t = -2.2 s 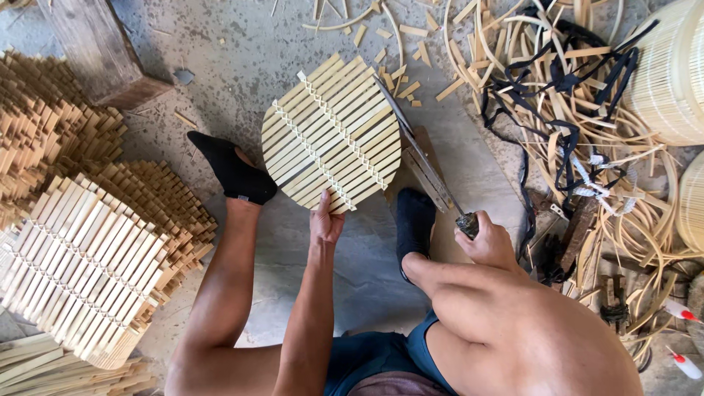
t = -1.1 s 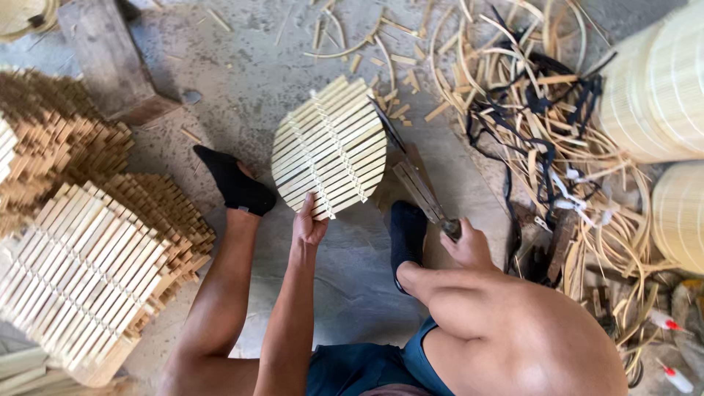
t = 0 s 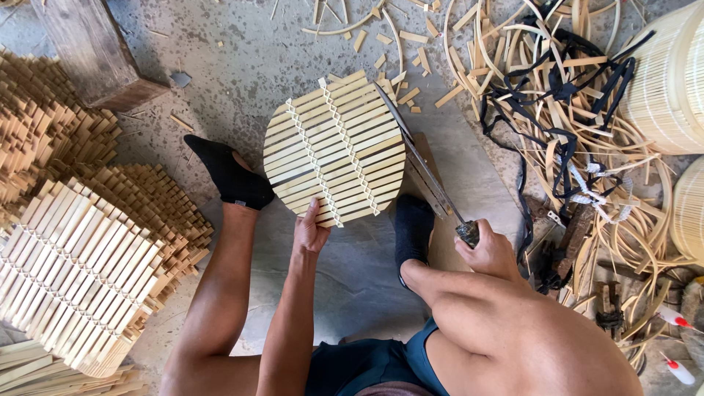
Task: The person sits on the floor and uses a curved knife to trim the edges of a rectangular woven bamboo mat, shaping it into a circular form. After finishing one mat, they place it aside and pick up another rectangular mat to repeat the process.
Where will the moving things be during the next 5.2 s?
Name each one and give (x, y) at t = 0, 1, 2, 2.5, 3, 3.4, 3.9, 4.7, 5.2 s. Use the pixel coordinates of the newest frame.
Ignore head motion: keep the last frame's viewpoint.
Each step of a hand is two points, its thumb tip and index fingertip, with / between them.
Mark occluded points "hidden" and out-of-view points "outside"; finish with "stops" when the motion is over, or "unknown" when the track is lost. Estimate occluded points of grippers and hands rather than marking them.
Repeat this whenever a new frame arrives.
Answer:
round trimmed bamboo slat mat: (334, 150) (326, 137) (336, 150) (334, 155) (334, 154) (332, 148) (326, 144) (336, 149) (332, 148)
long curved metal cutting shears: (424, 165) (434, 186) (432, 165) (427, 162) (428, 160) (432, 152) (432, 156) (430, 166) (418, 150)
left hand: (314, 200)/(317, 191) (297, 190)/(303, 182) (325, 208)/(333, 204) (324, 211)/(331, 209) (324, 212)/(332, 210) (320, 206)/(329, 205) (318, 206)/(325, 209) (305, 194)/(312, 190) (304, 196)/(313, 190)
right hand: (464, 369)/(481, 352) (458, 376)/(485, 375) (463, 349)/(482, 349) (457, 328)/(475, 338) (461, 349)/(475, 342) (467, 343)/(469, 332) (471, 347)/(476, 335) (459, 352)/(472, 345) (451, 331)/(466, 326)

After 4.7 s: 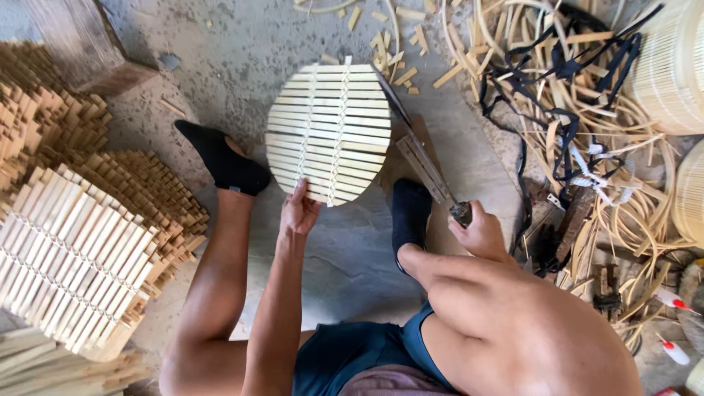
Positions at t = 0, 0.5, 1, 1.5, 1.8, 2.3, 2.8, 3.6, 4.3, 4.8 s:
round trimmed bamboo slat mat: (329, 134) (323, 131) (322, 131) (321, 133) (320, 131) (319, 126) (321, 131) (315, 130) (144, 231) outside
long curved metal cutting shears: (418, 145) (406, 130) (416, 141) (401, 130) (401, 131) (420, 150) (405, 127) (395, 121) (320, 251) hidden
left hand: (298, 181)/(306, 177) (297, 183)/(306, 177) (293, 179)/(299, 170) (292, 184)/(302, 179) (290, 179)/(299, 173) (282, 164)/(289, 156) (281, 172)/(292, 165) (279, 176)/(286, 179) (210, 250)/(220, 234) outside
right hand: (448, 335)/(462, 328) (440, 315)/(456, 309) (436, 325)/(454, 318) (435, 306)/(453, 305) (428, 304)/(448, 303) (443, 339)/(454, 328) (431, 299)/(450, 294) (445, 323)/(446, 296) (405, 247)/(404, 250) (342, 281)/(346, 277)

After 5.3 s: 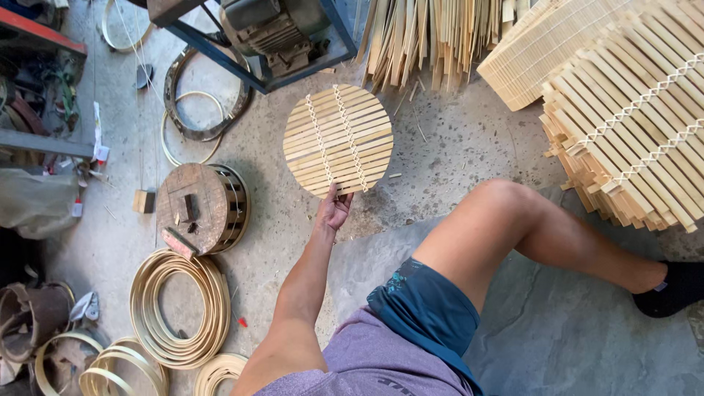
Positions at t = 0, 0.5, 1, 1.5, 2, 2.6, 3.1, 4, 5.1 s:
round trimmed bamboo slat mat: (338, 141) (288, 206) (288, 206) (288, 206) (288, 206) (288, 206) (288, 206) hidden hidden
bamboo slat mat with jagged edges: (644, 116) (644, 116) (537, 122) (504, 121) (560, 204) (651, 265) (659, 264) (672, 277) (671, 289)
long curved metal cutting shears: hidden hidden (634, 388) (634, 388) (634, 388) (634, 388) (634, 388) (634, 388) outside
left hand: (333, 179)/(338, 176) (367, 177)/(375, 182) (462, 112)/(431, 85) (427, 100)/(428, 105) (474, 145)/(485, 141) (577, 231)/(577, 237) (604, 219)/(602, 226) (560, 262)/(570, 264) (562, 265)/(568, 267)
right hand: (503, 284)/(502, 283) (540, 320)/(539, 316) (589, 391)/(591, 387) (588, 219)/(588, 224) outside/(703, 200) outside (702, 346)/(703, 338) (679, 344)/(675, 336) outside

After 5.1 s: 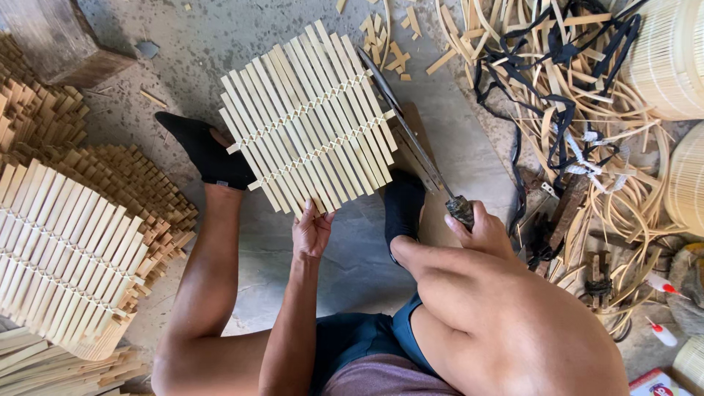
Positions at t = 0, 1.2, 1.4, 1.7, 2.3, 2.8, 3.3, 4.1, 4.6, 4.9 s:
bamboo slat mat with jagged edges: (308, 121) (290, 109) (310, 115) (310, 116) (299, 116) (294, 118) (318, 114) (300, 113) (290, 109) (310, 124)
long curved metal cutting shears: (411, 136) (399, 117) (409, 133) (405, 124) (403, 127) (406, 147) (420, 150) (407, 128) (405, 158) (409, 157)
left hand: (307, 201)/(311, 190) (290, 195)/(297, 185) (293, 193)/(299, 182) (287, 192)/(293, 183) (277, 190)/(286, 182) (255, 210)/(282, 180) (298, 182)/(307, 178) (284, 186)/(289, 176) (266, 172)/(274, 166) (281, 177)/(285, 166)
right hand: (442, 322)/(446, 317) (433, 307)/(429, 289) (425, 287)/(426, 287) (433, 322)/(433, 295) (432, 307)/(430, 287) (433, 337)/(420, 307) (444, 370)/(428, 336) (433, 324)/(432, 309) (430, 369)/(433, 350) (421, 359)/(428, 341)

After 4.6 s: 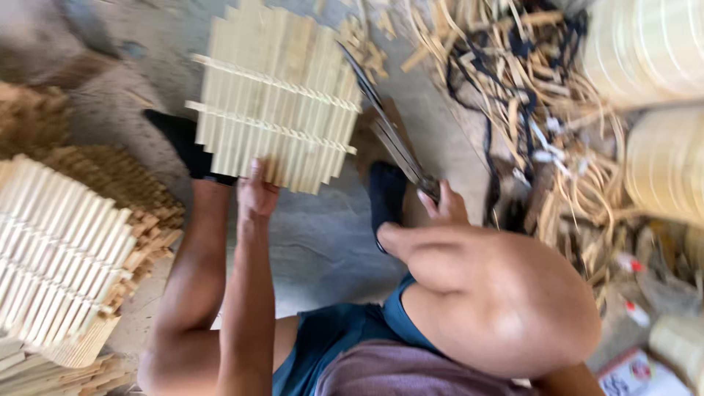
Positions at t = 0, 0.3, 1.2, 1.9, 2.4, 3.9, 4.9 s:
bamboo slat mat with jagged edges: (277, 97) (298, 112) (278, 79) (296, 109) (295, 107) (297, 114) (299, 113)
long curved metal cutting shears: (385, 119) (385, 117) (377, 81) (375, 100) (385, 102) (358, 104) (367, 150)
left hand: (256, 159)/(263, 154) (271, 165)/(274, 154) (247, 146)/(258, 146) (266, 166)/(274, 158) (259, 157)/(261, 145) (319, 178)/(320, 167) (308, 171)/(311, 160)
right hand: (412, 300)/(414, 282) (404, 293)/(410, 276) (413, 289)/(416, 271) (412, 279)/(411, 262) (406, 262)/(402, 241) (396, 278)/(396, 252) (393, 323)/(397, 308)

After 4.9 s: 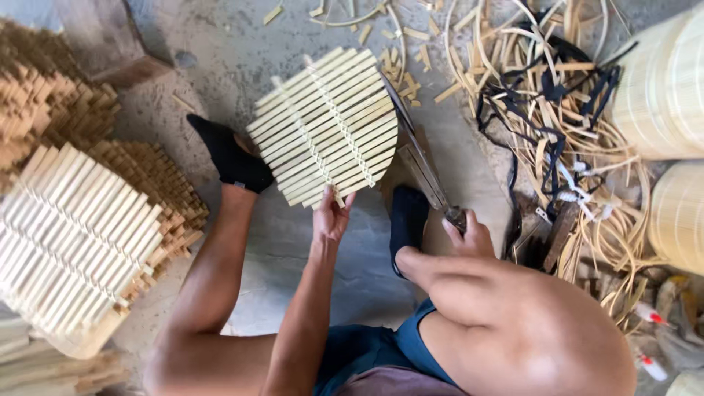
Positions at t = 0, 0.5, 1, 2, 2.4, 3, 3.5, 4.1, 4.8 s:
bamboo slat mat with jagged edges: (324, 128) (327, 130) (326, 128) (330, 128) (333, 132) (310, 114) (326, 131) (330, 128) (308, 115)
long curved metal cutting shears: (419, 152) (426, 119) (422, 117) (426, 137) (433, 121) (425, 116) (411, 136) (426, 121) (424, 121)
left hand: (326, 183)/(331, 173) (326, 192)/(331, 183) (322, 189)/(328, 180) (322, 184)/(328, 175) (324, 190)/(330, 183) (297, 176)/(302, 169) (320, 184)/(321, 178) (317, 186)/(317, 179) (290, 170)/(290, 160)
right hand: (433, 312)/(438, 298) (449, 274)/(454, 272) (441, 266)/(440, 258) (449, 304)/(457, 299) (452, 286)/(457, 275) (442, 282)/(443, 261) (430, 290)/(428, 265) (444, 268)/(445, 256) (438, 279)/(438, 251)

